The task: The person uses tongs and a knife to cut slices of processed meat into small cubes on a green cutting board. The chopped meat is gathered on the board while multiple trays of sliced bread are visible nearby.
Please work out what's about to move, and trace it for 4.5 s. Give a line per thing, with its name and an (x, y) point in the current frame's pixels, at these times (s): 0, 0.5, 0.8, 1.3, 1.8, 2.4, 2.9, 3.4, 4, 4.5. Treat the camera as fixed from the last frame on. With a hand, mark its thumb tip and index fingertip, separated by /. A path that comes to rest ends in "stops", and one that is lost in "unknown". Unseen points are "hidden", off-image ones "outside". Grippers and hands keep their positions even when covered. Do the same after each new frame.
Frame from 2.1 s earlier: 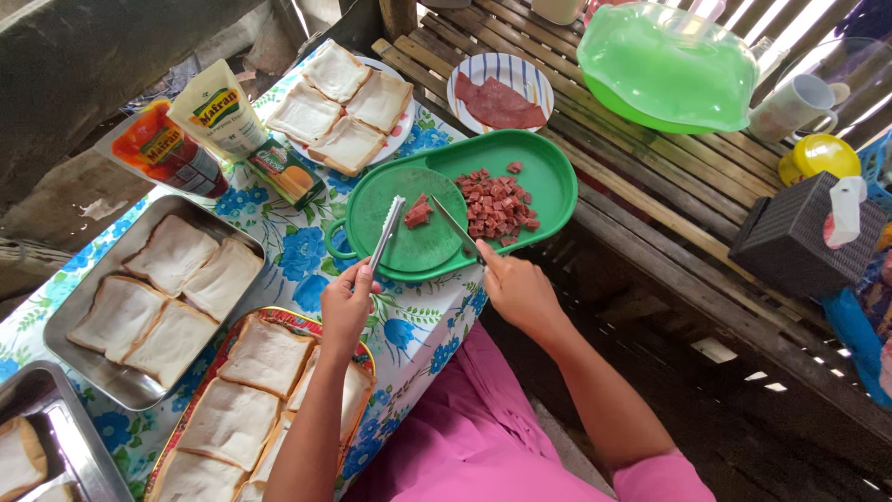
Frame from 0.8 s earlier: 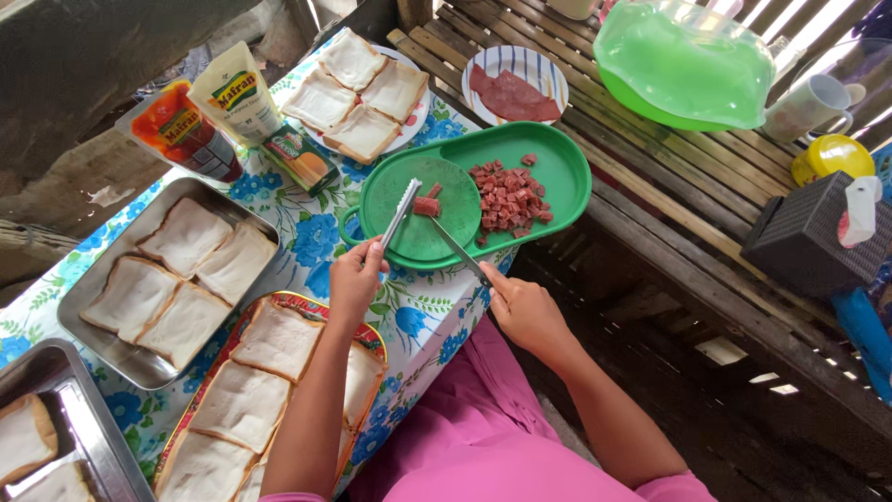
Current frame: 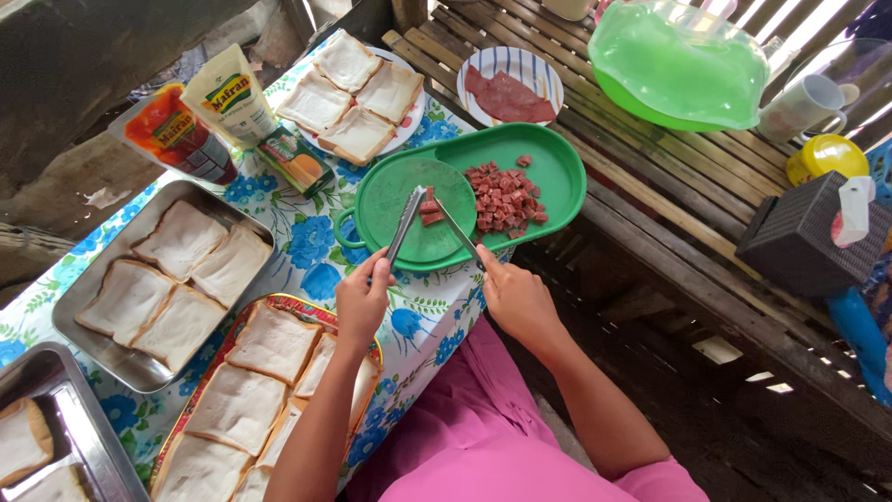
metal tongs: (404, 226) (400, 212) (395, 214) (400, 213) (409, 198) (410, 170) (381, 220) (382, 236) (384, 233) (394, 234)
black-handled knife: (461, 236) (463, 210) (461, 198) (472, 205) (489, 200) (564, 153) (481, 204) (470, 212) (492, 203) (475, 224)
left hand: (385, 259)/(387, 247) (381, 241)/(385, 234) (377, 245)/(383, 237) (381, 243)/(385, 236) (390, 230)/(392, 220) (393, 205)/(390, 194) (363, 255)/(361, 244) (363, 270)/(361, 258) (365, 263)/(364, 252) (373, 263)/(374, 254)
right hand: (487, 279)/(481, 246) (496, 246)/(483, 216) (495, 224)/(477, 202) (510, 233)/(492, 204) (523, 228)/(513, 200) (568, 185)/(572, 172) (499, 230)/(499, 208) (507, 228)/(492, 209) (525, 226)/(521, 205) (509, 247)/(504, 225)

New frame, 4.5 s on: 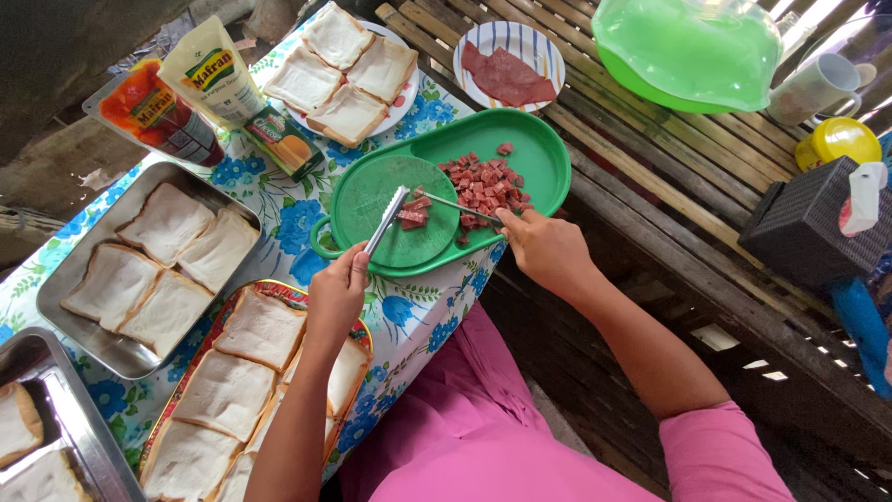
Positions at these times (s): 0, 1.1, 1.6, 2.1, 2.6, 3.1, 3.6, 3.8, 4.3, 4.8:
black-handled knife: (470, 211) (477, 227) (467, 224) (438, 234) (425, 232) (426, 237) (428, 233) (442, 232) (449, 220) (425, 235)
left hand: (364, 251)/(366, 242) (357, 271)/(358, 260) (360, 266)/(359, 250) (363, 270)/(362, 247) (364, 266)/(365, 245) (365, 268)/(366, 248) (372, 271)/(371, 251) (370, 272)/(371, 251) (355, 269)/(358, 248) (360, 269)/(363, 249)
right hand: (504, 235)/(500, 212) (510, 252)/(509, 230) (498, 254)/(495, 230) (462, 298)/(458, 251) (450, 292)/(442, 250) (452, 300)/(439, 255) (451, 294)/(443, 247) (458, 288)/(457, 246) (471, 279)/(468, 236) (448, 291)/(440, 247)

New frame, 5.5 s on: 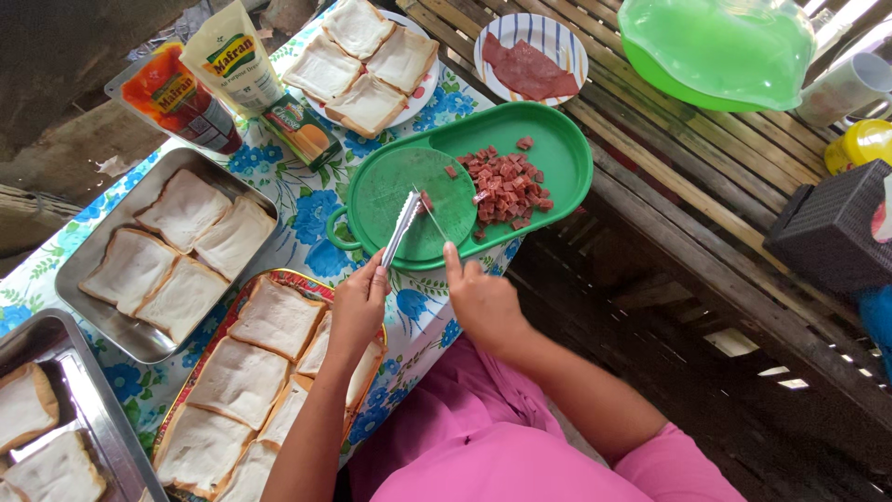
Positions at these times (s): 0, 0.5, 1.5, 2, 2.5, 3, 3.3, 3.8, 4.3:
metal tongs: (400, 230) (400, 228) (443, 214) (463, 218) (455, 231) (437, 222) (414, 219) (425, 222) (426, 220)
black-handled knife: (438, 227) (457, 221) (523, 235) (528, 245) (533, 254) (522, 254) (494, 252) (494, 242) (517, 233)
small red meat piece: hidden (481, 232) (481, 232) (481, 232) (481, 234) (469, 218) (440, 216) stops
left hand: (383, 267)/(385, 245) (379, 266)/(384, 245) (417, 248)/(423, 231) (436, 250)/(441, 233) (426, 265)/(431, 248) (409, 259)/(413, 241) (389, 257)/(394, 239) (399, 257)/(402, 239) (404, 247)/(409, 231)
right hand: (469, 284)/(452, 241) (474, 279)/(472, 233) (550, 279)/(542, 243) (552, 292)/(547, 254) (578, 274)/(552, 256) (570, 276)/(545, 257) (540, 275)/(516, 254) (535, 270)/(513, 244) (549, 268)/(529, 238)

